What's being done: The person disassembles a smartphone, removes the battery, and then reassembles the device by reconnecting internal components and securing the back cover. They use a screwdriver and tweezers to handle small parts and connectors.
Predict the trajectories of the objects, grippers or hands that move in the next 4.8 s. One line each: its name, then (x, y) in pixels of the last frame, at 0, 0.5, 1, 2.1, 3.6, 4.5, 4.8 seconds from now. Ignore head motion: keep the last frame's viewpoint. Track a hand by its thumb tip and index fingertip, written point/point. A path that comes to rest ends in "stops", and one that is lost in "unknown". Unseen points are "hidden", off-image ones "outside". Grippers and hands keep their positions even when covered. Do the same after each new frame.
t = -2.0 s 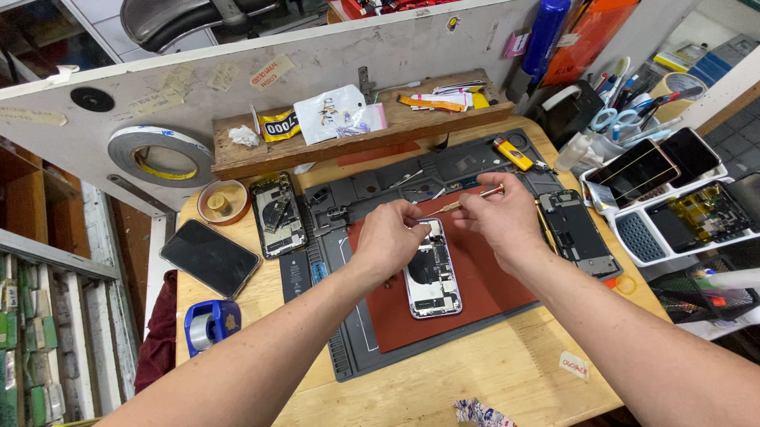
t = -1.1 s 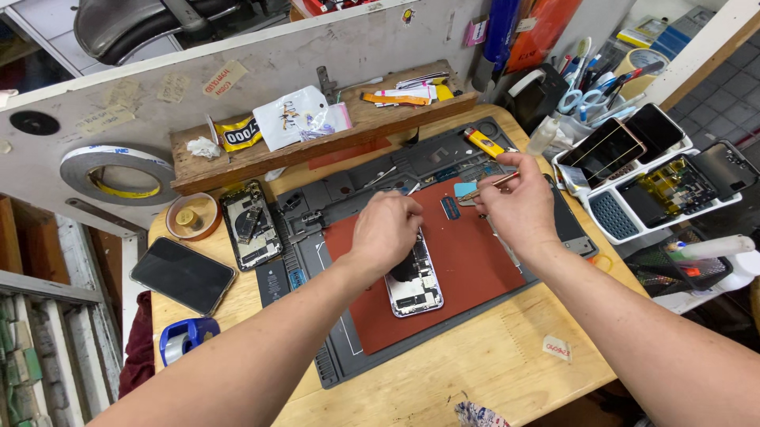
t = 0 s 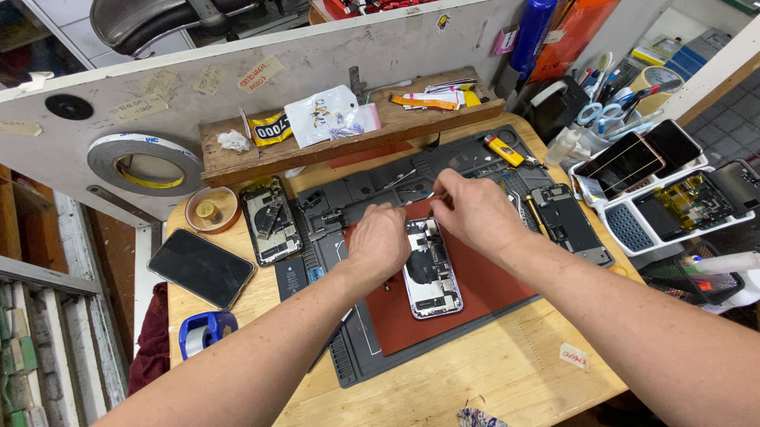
copper precision screwdriver: (432, 197) (405, 207) (429, 197) (494, 185) (498, 251) stops
metal bracket with black flex cable: (388, 285) (388, 285) (388, 285) (388, 285) (388, 285) (388, 285) (376, 265)
left hand: (395, 237)/(400, 229) (395, 236)/(400, 226) (405, 226)/(412, 218) (431, 217)/(430, 214) (387, 231)/(394, 221) (339, 247)/(347, 241) (357, 271)/(353, 257)
right hand: (435, 203)/(442, 192) (423, 201)/(427, 192) (434, 200)/(428, 191) (465, 192)/(465, 174) (437, 231)/(440, 230) (467, 196)/(467, 201) (472, 192)/(475, 196)

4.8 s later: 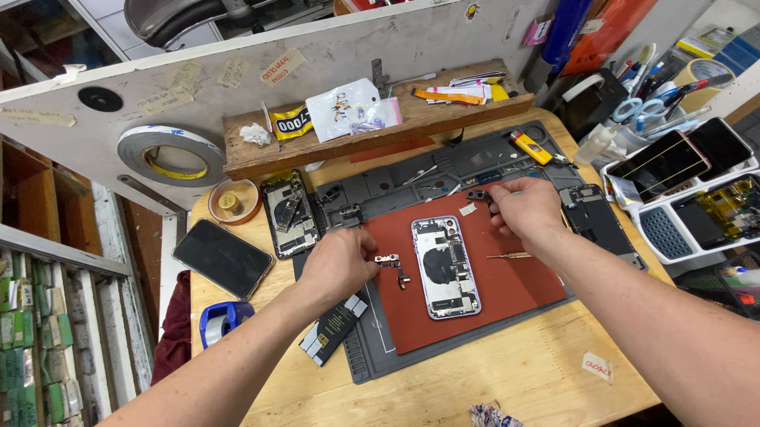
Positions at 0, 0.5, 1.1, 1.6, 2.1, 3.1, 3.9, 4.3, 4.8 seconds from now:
copper precision screwdriver: (511, 255) (511, 255) (511, 255) (511, 255) (511, 255) (525, 215) (517, 211) stops
metal bracket with black flex cable: (392, 263) (394, 252) (426, 232) (415, 237) (405, 242) (407, 267) stops
left hand: (373, 267)/(370, 252) (369, 255)/(371, 252) (397, 236)/(401, 231) (394, 241)/(397, 238) (385, 244)/(388, 241) (438, 227)/(435, 223) (441, 235)/(435, 225) stops
right hand: (494, 190)/(497, 194) (509, 201)/(505, 207) (457, 256)/(454, 244) (458, 253)/(458, 251) (456, 253)/(453, 240) (489, 215)/(482, 211) (472, 212)/(470, 220) stops

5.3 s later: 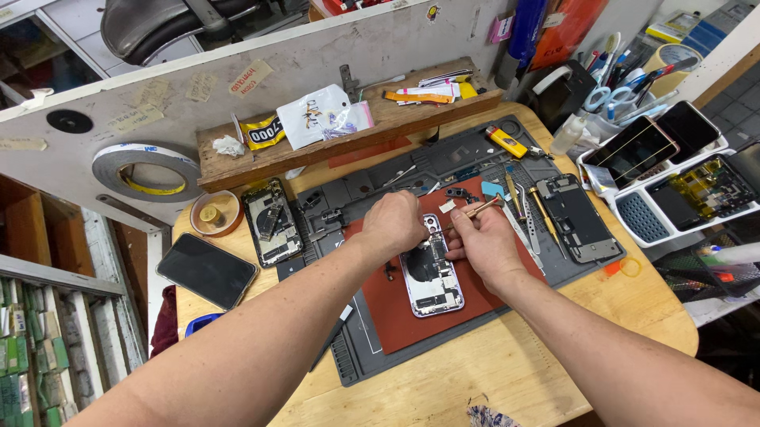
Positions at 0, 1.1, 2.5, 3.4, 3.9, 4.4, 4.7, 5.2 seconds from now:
copper precision screwdriver: (479, 209) (480, 208) (487, 207) (476, 212) (476, 211) (473, 211) (480, 215) (494, 229)
metal bracket with black flex cable: (389, 270) (389, 270) (389, 270) (374, 259) (375, 257) (375, 257) (374, 257) (384, 238)
left hand: (425, 235)/(417, 226) (427, 233)/(416, 226) (422, 230)/(414, 224) (355, 263)/(357, 246) (356, 265)/(356, 251) (357, 265)/(356, 251) (359, 263)/(357, 256) (371, 244)/(367, 242)
right hand: (453, 212)/(452, 219) (455, 213)/(455, 221) (457, 209)/(459, 219) (455, 211)/(457, 219) (455, 212)/(456, 220) (452, 212)/(452, 222) (464, 212)/(465, 223) (483, 240)/(499, 248)

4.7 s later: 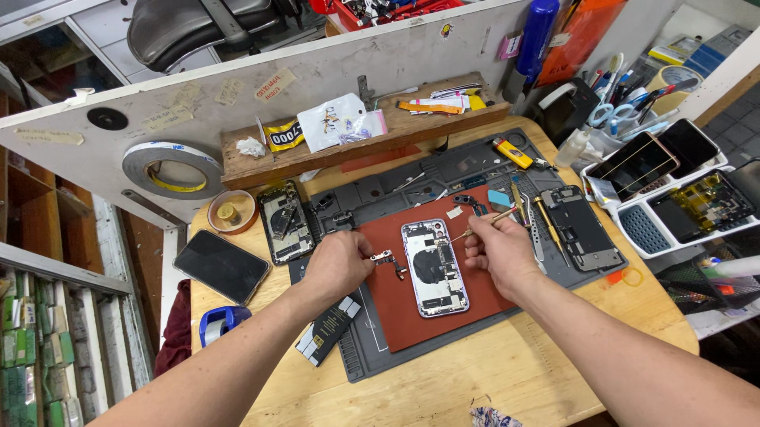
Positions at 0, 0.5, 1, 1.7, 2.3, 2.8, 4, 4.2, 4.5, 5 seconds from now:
copper precision screwdriver: (490, 221) (504, 235) (499, 240) (478, 213) (462, 218) (473, 218) (487, 230) (491, 230) (476, 226) (484, 218)
metal bracket with black flex cable: (386, 259) (396, 240) (424, 226) (426, 225) stops
left hand: (371, 264)/(368, 257) (383, 246)/(379, 243) (412, 227)/(412, 225) (411, 229)/(409, 221) (412, 229)/(411, 223) (411, 229)/(410, 224) (412, 230)/(410, 225) (412, 229)/(411, 225) (418, 231)/(412, 223) (422, 228)/(414, 225)
right hand: (474, 219)/(474, 229) (492, 247)/(507, 255) (486, 253)/(500, 248) (463, 220)/(473, 215) (441, 223)/(450, 219) (448, 221)/(456, 218) (463, 227)/(469, 230) (465, 228)/(471, 231) (451, 223)/(459, 225) (460, 217)/(467, 219)

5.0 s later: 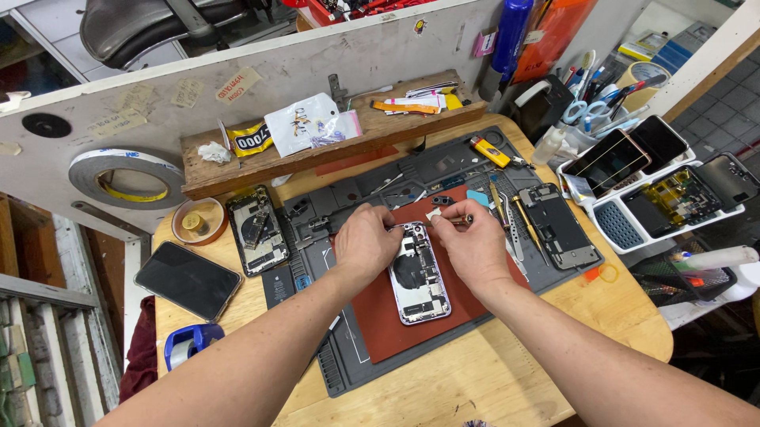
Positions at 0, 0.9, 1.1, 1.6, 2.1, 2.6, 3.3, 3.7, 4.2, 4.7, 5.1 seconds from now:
copper precision screwdriver: (458, 219) (457, 224) (458, 225) (462, 226) (465, 217) (477, 221) (503, 236) stops
left hand: (398, 231)/(390, 228) (386, 233)/(384, 228) (387, 233)/(384, 231) (383, 236)/(382, 234) (384, 236)/(381, 232) (385, 235)/(377, 222) (384, 238)/(377, 229) (383, 240)/(378, 231) (388, 240)/(381, 233) (388, 234)/(383, 231) (387, 234)/(388, 233)
right hand: (435, 219)/(442, 221) (433, 220)/(439, 222) (433, 219)/(440, 221) (437, 222)/(442, 224) (441, 211)/(447, 214) (470, 229)/(473, 215) (411, 249)/(418, 243) (415, 237)/(420, 237) (412, 229)/(417, 233) stops

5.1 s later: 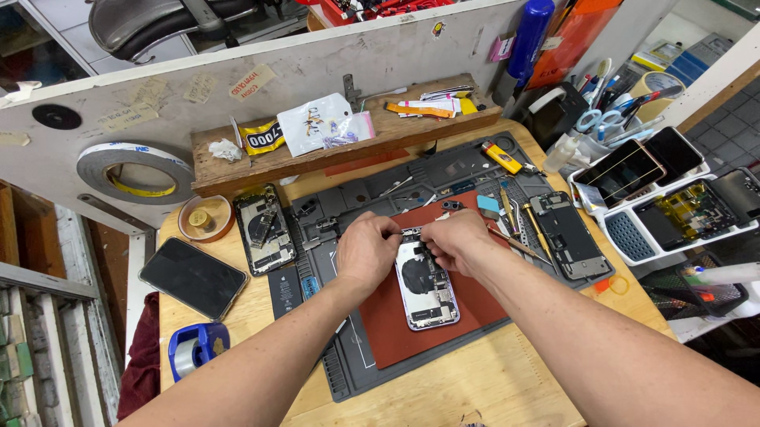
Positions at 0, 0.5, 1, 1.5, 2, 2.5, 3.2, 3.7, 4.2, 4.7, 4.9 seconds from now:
left hand: (396, 238)/(397, 237) (399, 236)/(397, 231) (398, 237)/(396, 232) (401, 235)/(396, 232) (417, 251)/(396, 234) stops
right hand: (421, 235)/(429, 237) (412, 235)/(432, 234) (436, 234)/(440, 240) (423, 249)/(444, 235) (435, 262)/(443, 248) (432, 281)/(427, 258) (431, 284)/(432, 257) (440, 268)/(432, 248) (441, 278)/(433, 251) (441, 273)/(433, 255) (441, 272)/(432, 248)

